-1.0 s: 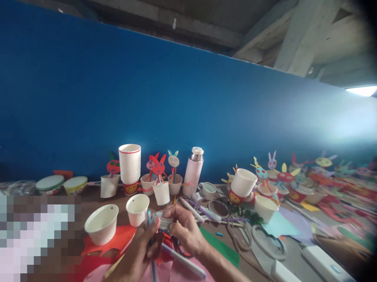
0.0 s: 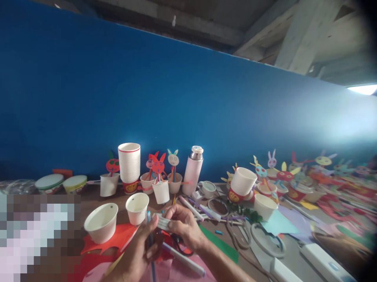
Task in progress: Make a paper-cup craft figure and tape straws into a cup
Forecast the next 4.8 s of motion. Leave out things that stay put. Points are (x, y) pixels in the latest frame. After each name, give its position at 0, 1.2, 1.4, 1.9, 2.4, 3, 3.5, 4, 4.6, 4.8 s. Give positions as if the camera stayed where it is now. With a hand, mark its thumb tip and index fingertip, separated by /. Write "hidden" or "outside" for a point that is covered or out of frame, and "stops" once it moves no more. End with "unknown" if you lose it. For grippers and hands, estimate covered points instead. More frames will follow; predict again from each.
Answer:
left hand: (159, 213)/(159, 238) (159, 215)/(160, 233) (160, 215)/(160, 232) (159, 214)/(159, 233) (159, 213)/(158, 233) (158, 214)/(158, 236) (158, 214)/(158, 235) (158, 214)/(158, 235) (158, 214)/(158, 232) (159, 215)/(158, 229)

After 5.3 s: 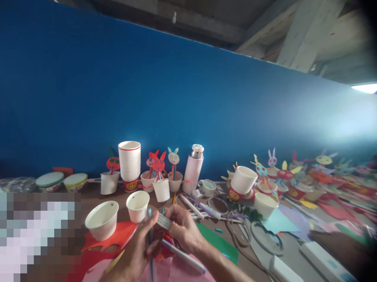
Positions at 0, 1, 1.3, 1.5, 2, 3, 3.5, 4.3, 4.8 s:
roll of clear tape: (164, 222) (160, 215) (160, 216) (160, 218) (161, 220) (162, 223) (160, 218) (162, 221) (161, 222)
left hand: (159, 211)/(160, 228) (153, 206)/(161, 228) (153, 206)/(158, 231) (154, 206)/(161, 232) (159, 208)/(162, 234) (161, 207)/(163, 238) (157, 206)/(157, 230) (162, 208)/(160, 236) (160, 211)/(158, 234)
right hand: (168, 229)/(167, 223) (168, 219)/(163, 216) (170, 217)/(163, 215) (170, 218)/(162, 215) (170, 218)/(166, 222) (172, 219)/(171, 224) (174, 215)/(171, 218) (172, 221)/(170, 224) (171, 223)/(171, 231)

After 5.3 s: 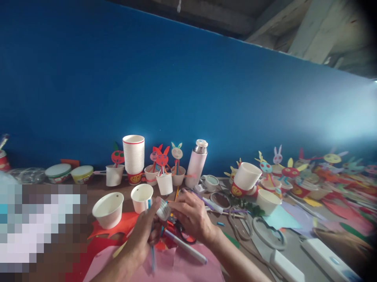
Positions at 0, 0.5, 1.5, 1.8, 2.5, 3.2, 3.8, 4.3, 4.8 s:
roll of clear tape: (163, 211) (164, 212) (162, 210) (163, 212) (173, 214) (174, 225) (175, 228) (176, 232) (177, 230)
bunch of blue and white straws: (152, 234) (153, 236) (153, 236) (154, 236) (156, 238) (158, 238) (158, 234) (158, 239) (159, 229)
left hand: (160, 200)/(159, 220) (161, 200)/(162, 222) (159, 199)/(163, 218) (160, 200)/(163, 220) (165, 204)/(165, 219) (178, 219)/(175, 231) (180, 218)/(180, 210) (180, 223)/(178, 218) (175, 217)/(175, 209)
right hand: (176, 210)/(169, 207) (174, 213)/(171, 216) (177, 207)/(171, 204) (171, 212)/(165, 214) (181, 201)/(177, 204) (180, 202)/(177, 205) (179, 202)/(177, 205) (182, 196)/(180, 200) (183, 197)/(180, 200)

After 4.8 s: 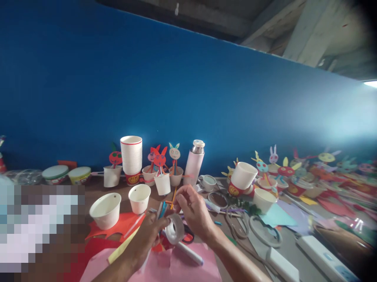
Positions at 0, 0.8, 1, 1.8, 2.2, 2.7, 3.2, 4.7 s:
roll of clear tape: (174, 229) (174, 229) (175, 233) (174, 225) (176, 232) (175, 236) (171, 217) (176, 220)
bunch of blue and white straws: (156, 228) (156, 224) (161, 223) (155, 217) (151, 217) (150, 216) (148, 213) (148, 218)
left hand: (171, 216)/(172, 209) (175, 221)/(179, 209) (178, 223)/(182, 217) (169, 213)/(172, 205) (173, 207)/(170, 205) (171, 209)/(170, 209) (166, 204)/(163, 206) (166, 197)/(168, 199)
right hand: (179, 196)/(177, 199) (180, 197)/(177, 199) (180, 196)/(177, 199) (180, 197)/(178, 201) (178, 202)/(172, 207) (175, 205)/(167, 210) (178, 197)/(170, 190) (174, 195)/(174, 202)

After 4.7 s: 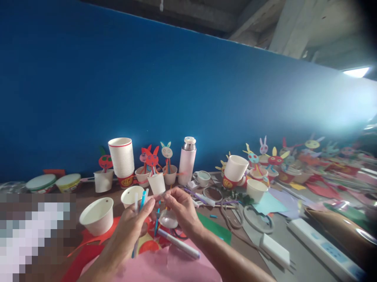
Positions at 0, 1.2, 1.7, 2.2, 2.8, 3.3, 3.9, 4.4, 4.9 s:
roll of clear tape: (168, 219) (174, 223) (172, 227) (171, 226) (169, 225) (168, 222) (170, 216) (171, 217) (171, 223)
bunch of blue and white straws: (139, 219) (147, 230) (147, 232) (145, 233) (145, 234) (146, 235) (146, 235) (145, 229) (151, 215)
left hand: (157, 197)/(160, 199) (157, 204)/(160, 222) (159, 217)/(157, 228) (156, 214)/(158, 224) (157, 211)/(156, 226) (159, 205)/(161, 215) (162, 207)/(163, 216) (152, 200)/(162, 212) (160, 202)/(160, 215)
right hand: (165, 194)/(166, 201) (171, 200)/(170, 205) (169, 206)/(167, 209) (168, 204)/(167, 209) (167, 206)/(165, 209) (168, 204)/(166, 207) (172, 195)/(170, 199) (172, 192)/(172, 197) (164, 198)/(166, 205)

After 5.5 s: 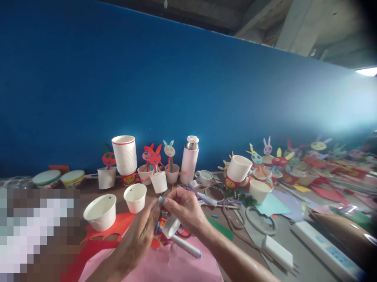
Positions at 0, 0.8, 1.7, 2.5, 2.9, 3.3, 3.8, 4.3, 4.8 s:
bunch of blue and white straws: (158, 210) (159, 206) (158, 204) (158, 206) (142, 228) (143, 230) (145, 232) (148, 236) (149, 241)
left hand: (166, 231)/(162, 208) (159, 214)/(170, 206) (145, 226)/(162, 210) (157, 213)/(160, 210) (157, 200)/(158, 219) (157, 201)/(157, 222) (157, 211)/(154, 230) (156, 218)/(149, 243) (162, 217)/(160, 246)
right hand: (162, 200)/(167, 207) (163, 202)/(168, 209) (163, 204)/(161, 205) (164, 203)/(161, 204) (162, 205)/(159, 203) (162, 208)/(159, 201) (162, 212)/(154, 207) (160, 224)/(154, 217) (163, 222)/(159, 217)

